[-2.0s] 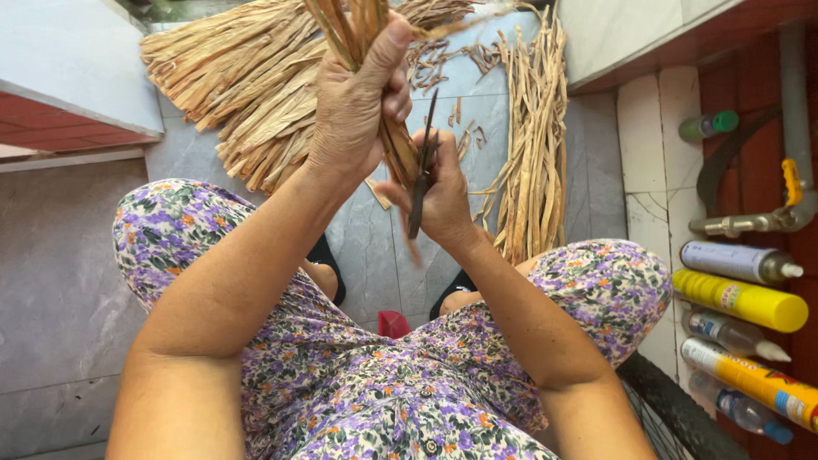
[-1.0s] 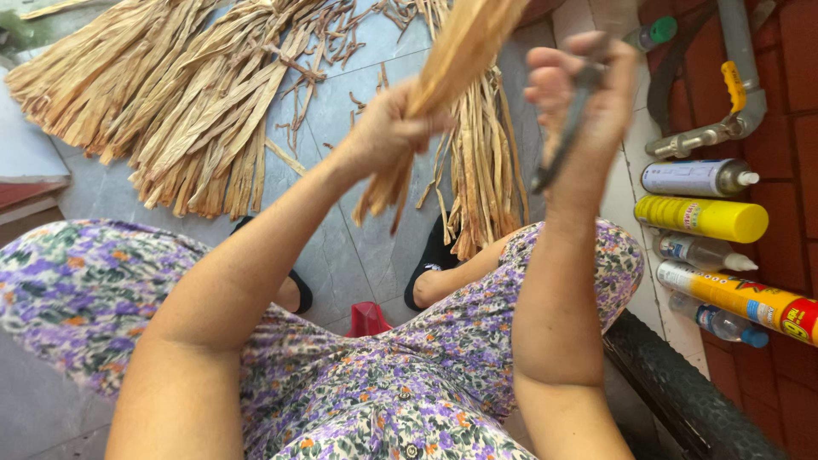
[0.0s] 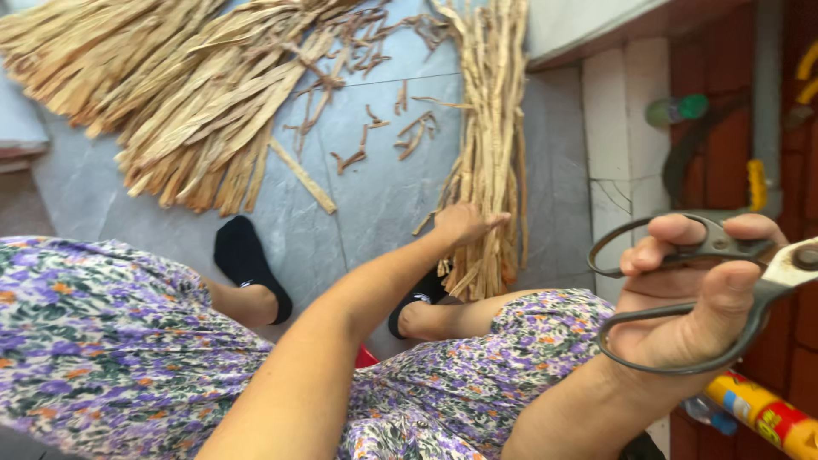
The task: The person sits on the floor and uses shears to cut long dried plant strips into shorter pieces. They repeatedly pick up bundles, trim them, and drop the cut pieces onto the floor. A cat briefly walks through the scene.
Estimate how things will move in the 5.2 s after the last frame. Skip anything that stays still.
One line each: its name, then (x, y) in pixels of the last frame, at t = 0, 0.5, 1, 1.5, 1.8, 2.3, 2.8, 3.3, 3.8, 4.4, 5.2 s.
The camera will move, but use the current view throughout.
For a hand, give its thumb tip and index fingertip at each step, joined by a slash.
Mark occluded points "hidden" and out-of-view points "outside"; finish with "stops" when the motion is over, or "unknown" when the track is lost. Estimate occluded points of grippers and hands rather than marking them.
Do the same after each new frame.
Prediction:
black-handled metal shears: (741, 275) (645, 234) (646, 225) (631, 219) (391, 233) (343, 283) (335, 265) (349, 346) (348, 338) (420, 196) (743, 197)
thin bunch of dried strips: hidden (253, 131) (310, 147) (309, 158) (304, 174) (263, 205) (285, 203) (229, 216) (229, 229) (178, 235) (61, 307)
left hand: (506, 217)/(472, 214) (262, 126)/(255, 108) (306, 168)/(295, 156) (315, 169)/(318, 167) (310, 149)/(310, 144) (257, 105)/(257, 105) (265, 95)/(277, 112) (108, 16)/(154, 28) (116, 85)/(197, 93) (54, 113)/(139, 143) (23, 221)/(103, 256)
right hand: (732, 282)/(720, 246) (611, 238)/(623, 207) (607, 229)/(616, 195) (574, 217)/(588, 193) (356, 250)/(372, 229) (313, 320)/(328, 291) (306, 306)/(316, 288) (330, 356)/(335, 334) (344, 342)/(350, 334) (382, 219)/(396, 196) (696, 167)/(724, 157)

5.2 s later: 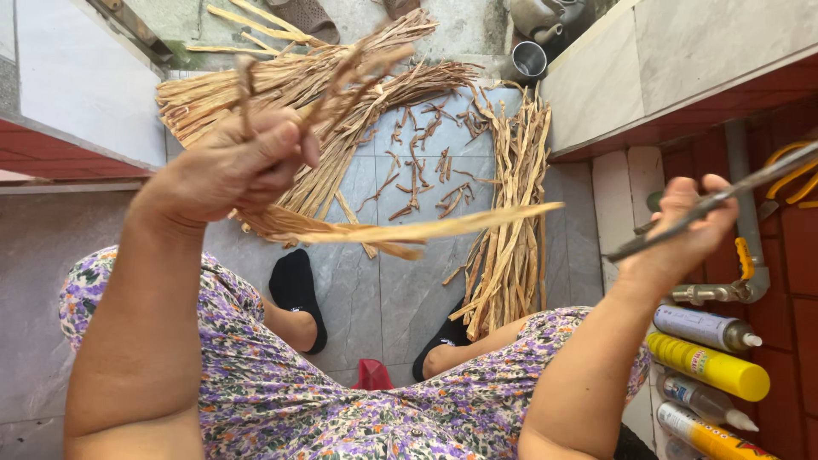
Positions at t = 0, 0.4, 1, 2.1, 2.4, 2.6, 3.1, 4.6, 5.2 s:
black-handled metal shears: (718, 199) (482, 218) (493, 194) (451, 209) (464, 225) (467, 240) (469, 216) (758, 245) (768, 275)
thin bunch of dried strips: (281, 192) (336, 155) (351, 184) (345, 180) (347, 200) (363, 223) (362, 196) (506, 158) (509, 228)
left hand: (291, 129)/(311, 165) (342, 138)/(356, 177) (377, 177)/(376, 213) (375, 185)/(362, 184) (361, 205)/(362, 202) (373, 227)/(378, 225) (382, 203)/(373, 199) (519, 174)/(523, 171) (519, 264)/(502, 254)
right hand: (683, 177)/(702, 175) (525, 234)/(450, 213) (516, 202)/(469, 197) (428, 233)/(437, 216) (446, 255)/(450, 221) (451, 264)/(445, 232) (447, 239)/(452, 220) (739, 225)/(742, 206) (778, 270)/(749, 252)

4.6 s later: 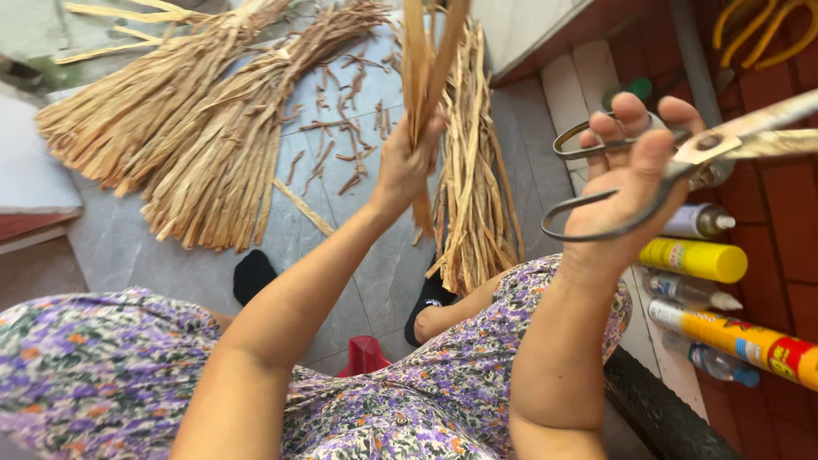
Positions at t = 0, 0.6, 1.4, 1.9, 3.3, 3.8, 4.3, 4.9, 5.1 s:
black-handled metal shears: (684, 156) (706, 182) (552, 127) (458, 124) (370, 138) (308, 159) (309, 206) (331, 168) (300, 199)
thin bunch of dried strips: (421, 109) (466, 172) hidden hidden hidden hidden hidden hidden hidden
large bundle of dried strips: (230, 141) (230, 141) (252, 124) (264, 119) (194, 250) (187, 260) (160, 271) (154, 277) (161, 278)
left hand: (439, 123)/(444, 118) (485, 207)/(466, 201) (264, 180)/(226, 151) (274, 188)/(247, 149) (197, 152)/(208, 142) (223, 161)/(232, 145) (189, 153)/(182, 137) (220, 167)/(216, 159) (237, 167)/(237, 158)
right hand: (656, 140)/(665, 110) (714, 176)/(686, 158) (529, 125)/(523, 110) (416, 121)/(426, 100) (324, 173)/(349, 140) (288, 201)/(295, 165) (296, 260)/(286, 219) (304, 196)/(320, 165) (269, 235)/(285, 200)

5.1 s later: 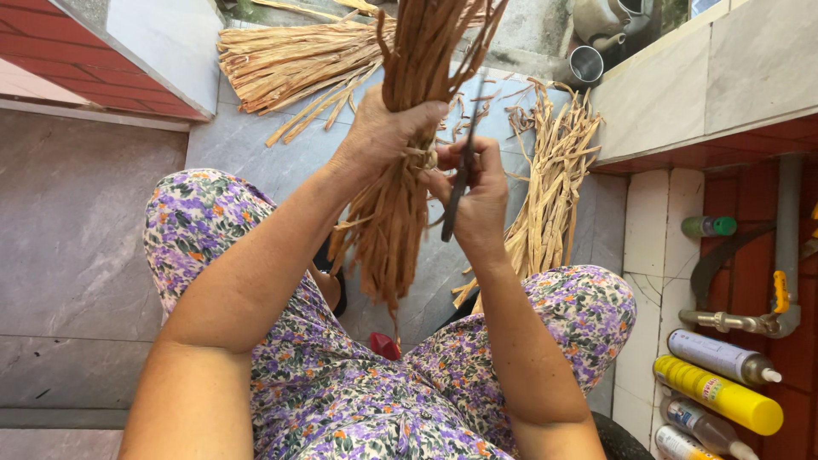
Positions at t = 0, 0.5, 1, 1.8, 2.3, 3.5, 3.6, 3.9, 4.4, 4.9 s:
black-handled metal shears: (465, 156) (463, 151) (497, 134) (471, 160) (541, 158) (529, 140) (555, 158) (612, 165) (600, 157) (595, 150)
large bundle of dried strips: (401, 147) (401, 144) (409, 142) (400, 142) (411, 148) (448, 141) (411, 120) (335, 97) (287, 73) (379, 84)
left hand: (442, 108)/(438, 104) (435, 102)/(429, 95) (444, 121)/(438, 112) (435, 113)/(427, 102) (448, 126)/(441, 119) (454, 184)/(466, 137) (422, 166)/(433, 135) (353, 84)/(356, 57) (335, 9)/(322, 0) (421, 57)/(398, 21)
right hand: (424, 173)/(453, 152) (435, 173)/(446, 154) (458, 143)/(489, 131) (444, 161)/(450, 152) (539, 134)/(541, 122) (503, 149)/(517, 144) (530, 149)/(548, 147) (590, 155)/(614, 156) (563, 162)/(594, 155) (563, 159)/(586, 152)

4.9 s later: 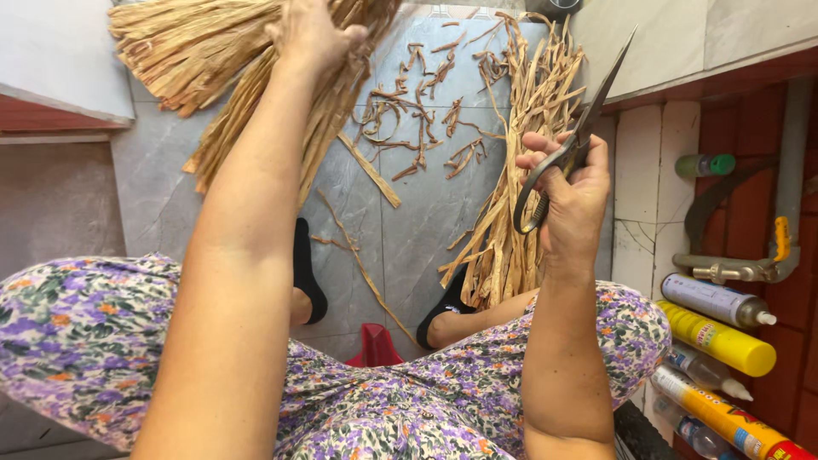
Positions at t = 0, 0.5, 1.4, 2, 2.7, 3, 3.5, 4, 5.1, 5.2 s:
black-handled metal shears: (575, 138) (551, 138) (647, 180) (756, 201) (498, 176) (477, 175) (446, 184) (388, 249) (484, 191) (479, 192)
large bundle of dried strips: (307, 89) (284, 135) stops
handful of long dried strips: hidden hidden (353, 108) (359, 156) (401, 181) (407, 175) (414, 165) (356, 191) (363, 191) (363, 191)
left hand: (360, 34)/outside (286, 113)/(271, 101) (337, 161)/(329, 152) (365, 190)/(374, 192) (398, 228)/(404, 197) (420, 211)/(418, 171) (434, 229)/(399, 165) (369, 151)/(373, 123) (391, 178)/(401, 191) (396, 182)/(401, 196)
right hand: (537, 153)/(564, 139) (521, 154)/(540, 127) (614, 183)/(638, 154) (719, 208)/(734, 184) (466, 181)/(488, 172) (445, 186)/(462, 176) (411, 196)/(430, 183) (371, 284)/(384, 259) (455, 229)/(486, 176) (452, 231)/(484, 177)

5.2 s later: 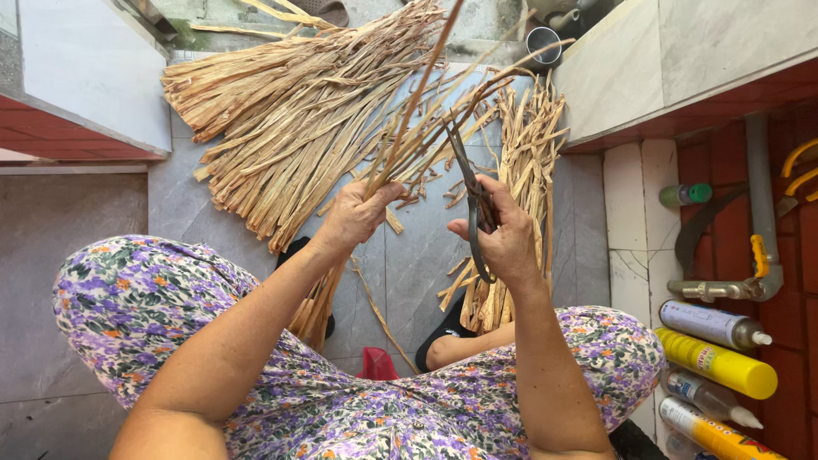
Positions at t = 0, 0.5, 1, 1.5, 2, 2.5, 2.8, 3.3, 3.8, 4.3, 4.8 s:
black-handled metal shears: (470, 192) (473, 191) (513, 180) (543, 168) (546, 166) (500, 198) (479, 219) (451, 210) (542, 180) (510, 181) (507, 174)
handful of long dried strips: (368, 194) (363, 194) (362, 194) (370, 206) (368, 206) (363, 199) (358, 190) (375, 208) (349, 182) (342, 189) (336, 190)
left hand: (397, 185)/(402, 200) (392, 185)/(401, 196) (389, 183)/(398, 195) (397, 209)/(404, 224) (395, 203)/(402, 216) (385, 190)/(402, 211) (390, 177)/(388, 181) (401, 199)/(387, 185) (363, 162)/(388, 171) (366, 171)/(372, 183) (358, 171)/(375, 178)
right hand: (447, 225)/(475, 180) (451, 218)/(472, 182) (482, 199)/(494, 176) (521, 184)/(527, 157) (516, 181)/(526, 172) (483, 213)/(485, 196) (462, 248)/(463, 219) (431, 230)/(436, 208) (522, 190)/(518, 172) (492, 187)/(491, 171) (498, 175)/(485, 173)

